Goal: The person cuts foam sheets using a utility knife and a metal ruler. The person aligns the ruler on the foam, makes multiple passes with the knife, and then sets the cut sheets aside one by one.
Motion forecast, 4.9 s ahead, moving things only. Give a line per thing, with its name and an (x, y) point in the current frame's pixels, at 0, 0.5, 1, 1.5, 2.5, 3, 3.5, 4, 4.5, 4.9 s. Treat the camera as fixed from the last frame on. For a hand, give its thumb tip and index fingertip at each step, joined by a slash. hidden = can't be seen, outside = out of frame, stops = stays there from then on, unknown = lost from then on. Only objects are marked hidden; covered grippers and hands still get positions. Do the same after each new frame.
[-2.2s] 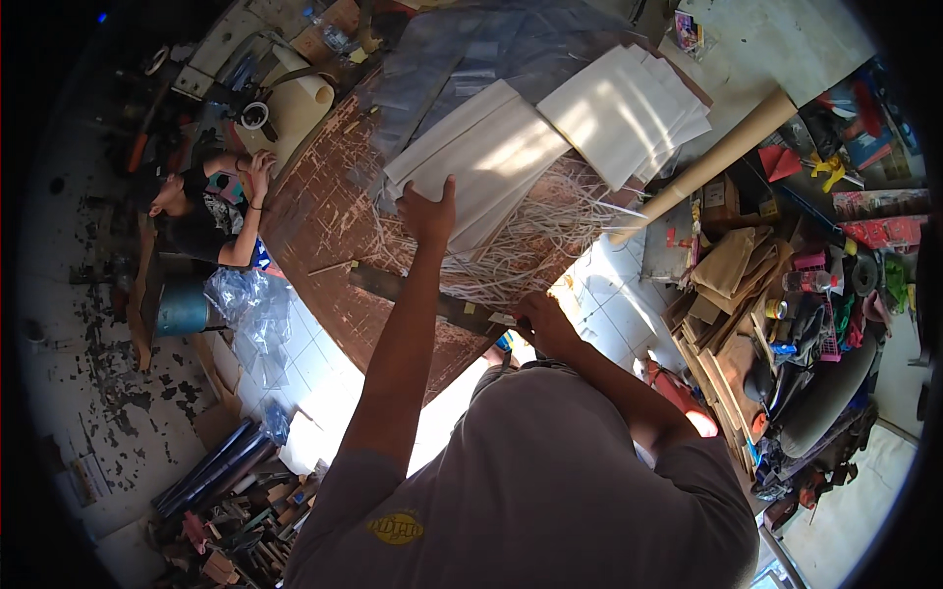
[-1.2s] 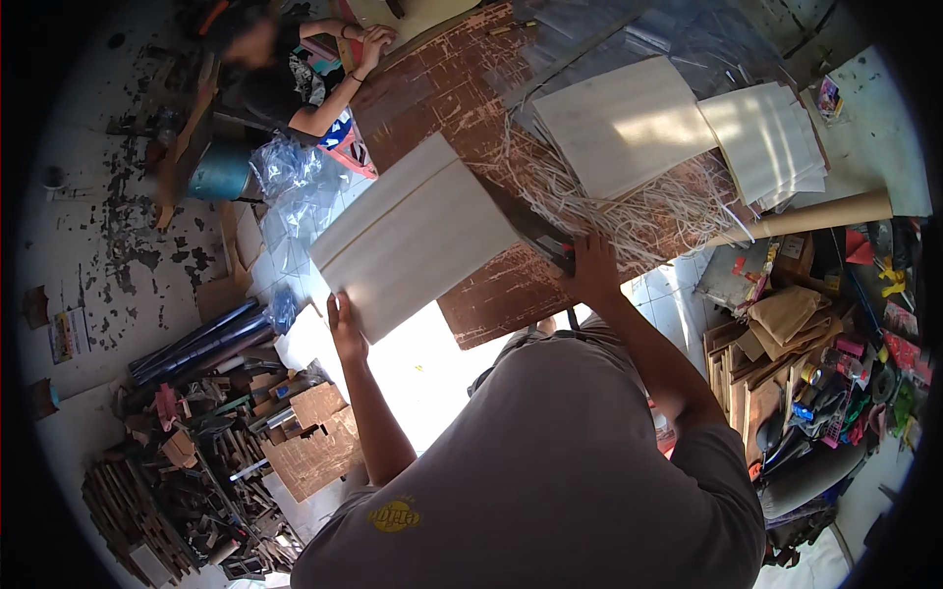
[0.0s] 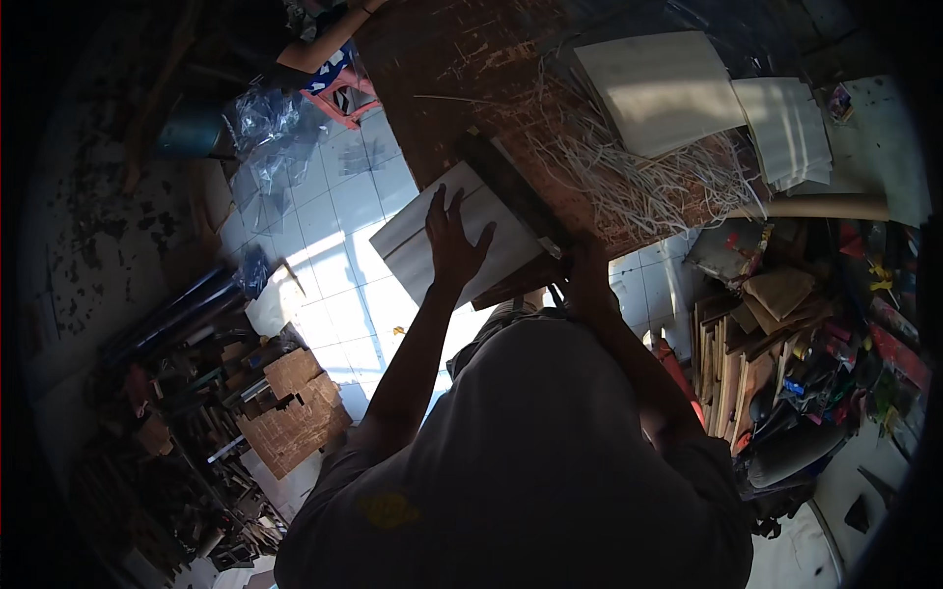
left hand: (491, 226)/(460, 190) (521, 220)/(495, 170) (522, 221)/(494, 169) (532, 232)/(492, 168) (538, 233)/(496, 165) (539, 231)/(494, 164) (539, 230)/(497, 161) (540, 232)/(498, 162) (538, 231)/(492, 163) (535, 233)/(491, 165)
right hand: (553, 267)/(569, 249) (551, 276)/(568, 258) (554, 276)/(569, 258) (557, 277)/(572, 256) (508, 174)/(516, 168) (587, 267)/(593, 260) (502, 150)/(510, 144) (526, 192)/(536, 184) (592, 270)/(588, 256) (584, 256)/(594, 252)

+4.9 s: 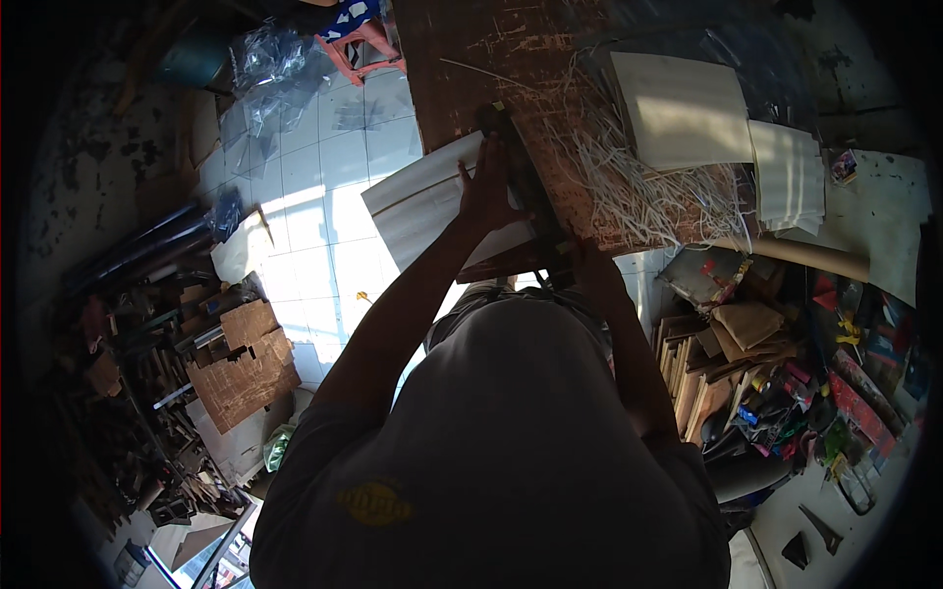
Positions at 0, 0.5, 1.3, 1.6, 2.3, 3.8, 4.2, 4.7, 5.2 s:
red utility knife: hidden (540, 181) (547, 202) (551, 215) (560, 245) hidden hidden (583, 224) (543, 232)
left hand: (530, 218)/(501, 143) (529, 219)/(498, 140) (530, 221)/(501, 143) (532, 218)/(502, 140) (525, 219)/(502, 139) (518, 222)/(507, 141) (519, 226)/(507, 142) (517, 223)/(504, 144) (386, 224)/(385, 228)
right hand: (573, 250)/(583, 248) (535, 177)/(548, 182) (542, 201)/(550, 200) (574, 269)/(576, 262) (560, 256)/(568, 243) (552, 249)/(560, 237) (547, 249)/(556, 246) (572, 234)/(581, 238) (523, 257)/(552, 235)

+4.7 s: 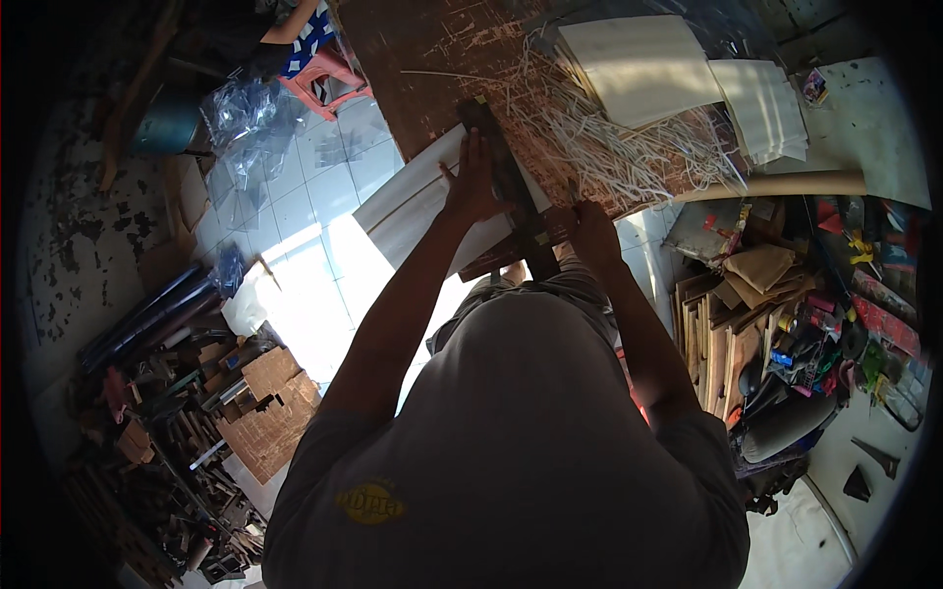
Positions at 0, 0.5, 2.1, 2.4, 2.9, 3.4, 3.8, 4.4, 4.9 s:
white foam sheet with a seam: (446, 205) (434, 215) (773, 102) (781, 105) stops
plain white foam sheet: (639, 68) (639, 68) (639, 68) (627, 72) (625, 71) (646, 52) (633, 68) (511, 144) (435, 190)
long dark metal ruler: (508, 184) (498, 168) (557, 159) (557, 159) (557, 159) (557, 159) (557, 159) (546, 148) (535, 136)
red utility knife: (575, 199) (537, 215) (761, 117) (743, 111) (708, 88) (750, 104) (741, 124) (624, 142) (610, 173)
left hand: (511, 212)/(482, 139) (385, 240)/(385, 245) (616, 85)/(586, 58) (593, 96)/(557, 82) (581, 102)/(562, 87) (592, 81)/(576, 76) (590, 95)/(573, 74) (469, 224)/(436, 176) (369, 258)/(369, 243)
right hand: (566, 210)/(576, 213) (524, 244)/(547, 217) (747, 124)/(760, 124) (730, 130)/(745, 117) (704, 96)/(710, 95) (739, 80)/(744, 80) (731, 101)/(738, 111) (594, 149)/(599, 154) (554, 204)/(579, 205)

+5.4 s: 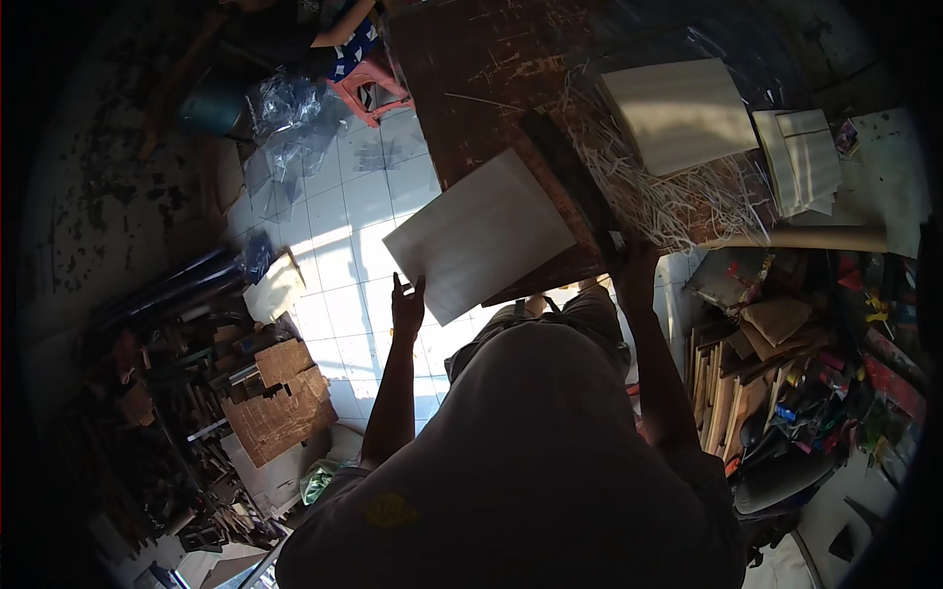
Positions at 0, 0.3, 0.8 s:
long dark metal ruler: (575, 184) (580, 178) (528, 205)
red utility knife: (619, 243) (625, 235) (575, 266)
left hand: (428, 274)/(403, 267) (508, 231)/(482, 190) (534, 219)/(510, 175)
right hand: (614, 251)/(628, 224) (617, 254)/(632, 247) (567, 287)/(582, 260)

